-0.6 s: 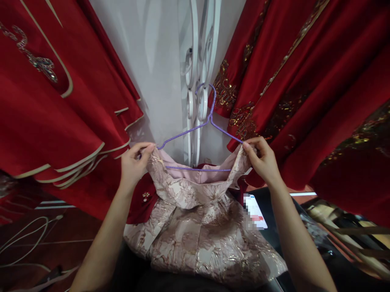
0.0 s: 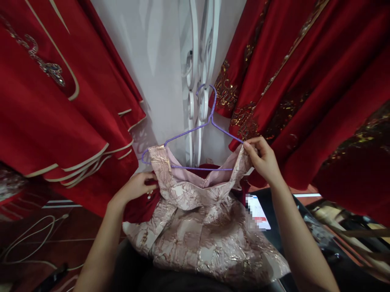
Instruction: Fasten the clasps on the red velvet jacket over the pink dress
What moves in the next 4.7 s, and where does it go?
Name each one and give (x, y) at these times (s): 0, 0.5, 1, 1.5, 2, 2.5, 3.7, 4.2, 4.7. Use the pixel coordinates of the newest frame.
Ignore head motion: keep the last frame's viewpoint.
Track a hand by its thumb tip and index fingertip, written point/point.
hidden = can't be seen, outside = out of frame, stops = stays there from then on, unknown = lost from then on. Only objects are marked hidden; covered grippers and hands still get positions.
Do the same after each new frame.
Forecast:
pink brocade dress: (201, 223) (204, 225) (203, 226) (202, 223) (201, 226) (191, 239) stops
red velvet jacket: (145, 204) (189, 157) (194, 157) (202, 152) (208, 154) (212, 155) (195, 150) (194, 151) (198, 163)
left hand: (159, 187)/(160, 185) (166, 128)/(168, 123) (172, 132)/(174, 129) (161, 134)/(161, 130) (161, 135)/(157, 140) (164, 148)/(167, 141) (135, 155)/(140, 149) (142, 160)/(138, 158) (191, 177)/(191, 173)
right hand: (245, 145)/(245, 146) (250, 143)/(247, 153) (227, 157)/(224, 167) (268, 147)/(261, 134) (283, 160)/(276, 149) (279, 151)/(276, 142) (238, 160)/(237, 152) (232, 157)/(237, 152) (208, 166)/(211, 163)

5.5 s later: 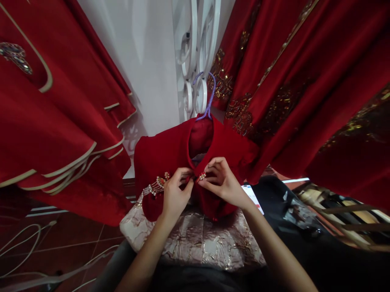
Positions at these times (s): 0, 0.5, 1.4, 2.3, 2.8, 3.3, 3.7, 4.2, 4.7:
left hand: (193, 179)/(193, 174) (193, 177)/(194, 174) (198, 166)/(198, 166) (203, 171)/(205, 169) (196, 172)/(198, 163) (195, 184)/(196, 180) (191, 189)/(195, 186) (161, 189)/(165, 184) (169, 186)/(174, 179)
right hand: (204, 182)/(212, 165) (202, 175)/(202, 170) (205, 169)/(202, 157) (207, 172)/(206, 158) (209, 176)/(209, 169) (201, 180)/(207, 179) (187, 195)/(193, 188) (185, 190)/(186, 181) (187, 191)/(185, 183)

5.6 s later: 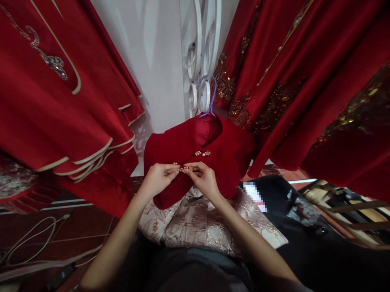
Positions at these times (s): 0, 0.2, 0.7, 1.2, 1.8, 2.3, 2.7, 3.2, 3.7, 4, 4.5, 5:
left hand: (179, 172)/(182, 167) (182, 173)/(182, 167) (175, 170)/(176, 169) (166, 192)/(169, 187) (171, 194)/(175, 191) (177, 191)/(178, 190) (174, 188)/(175, 187) (181, 193)/(178, 191) (180, 191)/(179, 191) (183, 174)/(179, 174) (181, 170)/(180, 167) (179, 171)/(179, 170)
right hand: (186, 170)/(184, 167) (185, 170)/(182, 167) (187, 172)/(184, 168) (200, 191)/(202, 180) (187, 192)/(188, 188) (183, 188)/(182, 185) (186, 190)/(185, 186) (187, 198)/(188, 191) (184, 194)/(187, 192) (191, 197)/(194, 192) stops

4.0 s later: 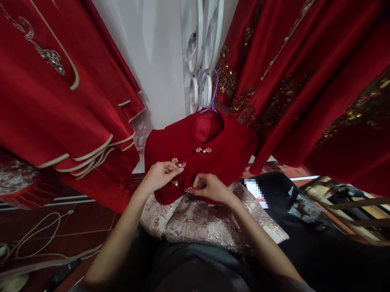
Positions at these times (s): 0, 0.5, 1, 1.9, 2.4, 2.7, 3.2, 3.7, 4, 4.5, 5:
red velvet jacket: (199, 154) (200, 154) (199, 154) (199, 154) (199, 153) (199, 155) (201, 157) (202, 161) (202, 162) (201, 136) (204, 130)
left hand: (183, 170)/(180, 171) (182, 166)/(181, 163) (179, 167)/(179, 167) (180, 166)/(179, 165) (180, 164)/(178, 165) (188, 164)/(184, 163) (206, 152)/(203, 148) (209, 152)/(209, 153) (212, 150)/(208, 148) (170, 144)/(177, 130) (164, 143)/(165, 126)
right hand: (191, 193)/(195, 188) (192, 193)/(196, 189) (192, 192)/(196, 189) (192, 192)/(196, 188) (192, 192)/(196, 188) (199, 204)/(200, 198) (205, 206)/(204, 200) (201, 203)/(198, 198) (202, 204)/(198, 196) (212, 140)/(230, 125) (232, 135)/(243, 125)

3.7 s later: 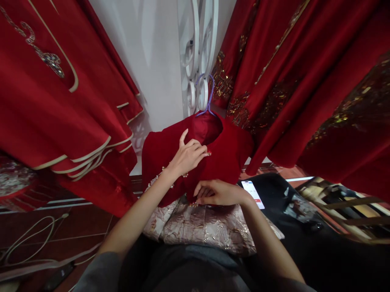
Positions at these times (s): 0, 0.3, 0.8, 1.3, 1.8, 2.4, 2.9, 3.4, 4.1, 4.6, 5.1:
pink brocade dress: (204, 225) (204, 225) (204, 225) (204, 225) (203, 203) (205, 204) (206, 203) (207, 213) stops
red velvet jacket: (200, 162) (200, 163) (198, 138) (201, 133) (202, 142) (215, 167) stops
left hand: (207, 153)/(207, 154) (209, 152)/(205, 150) (169, 146)/(175, 132) (163, 145)/(164, 128) (154, 143)/(157, 149) (154, 135)/(157, 127) (150, 141)/(151, 137) (176, 166)/(178, 165) (194, 159)/(192, 162) (193, 159)/(192, 162) (196, 162)/(194, 165)
right hand: (199, 204)/(196, 199) (200, 205)/(196, 197) (209, 142)/(226, 127) (229, 137)/(240, 128) (231, 140)/(241, 140) (247, 139)/(248, 134) (260, 137)/(259, 139) (247, 169)/(247, 171) unknown

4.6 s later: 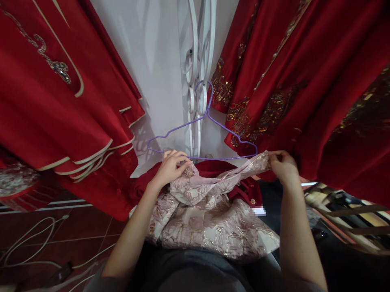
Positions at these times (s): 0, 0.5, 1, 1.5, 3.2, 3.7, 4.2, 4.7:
red velvet jacket: (212, 169) (212, 169) (212, 169) (212, 169) (242, 189) (212, 166) (204, 149) (203, 147)
left hand: (192, 162)/(191, 165) (194, 165)/(193, 169) (172, 150)/(175, 153) (146, 153)/(149, 154) (165, 181)/(166, 171) (165, 165)/(161, 164) (153, 131)/(151, 133) (155, 147)/(147, 149)
right hand: (270, 155)/(268, 155) (263, 144)/(261, 144) (247, 140)/(246, 142) (248, 139)/(247, 142) (237, 162)/(234, 162) unknown

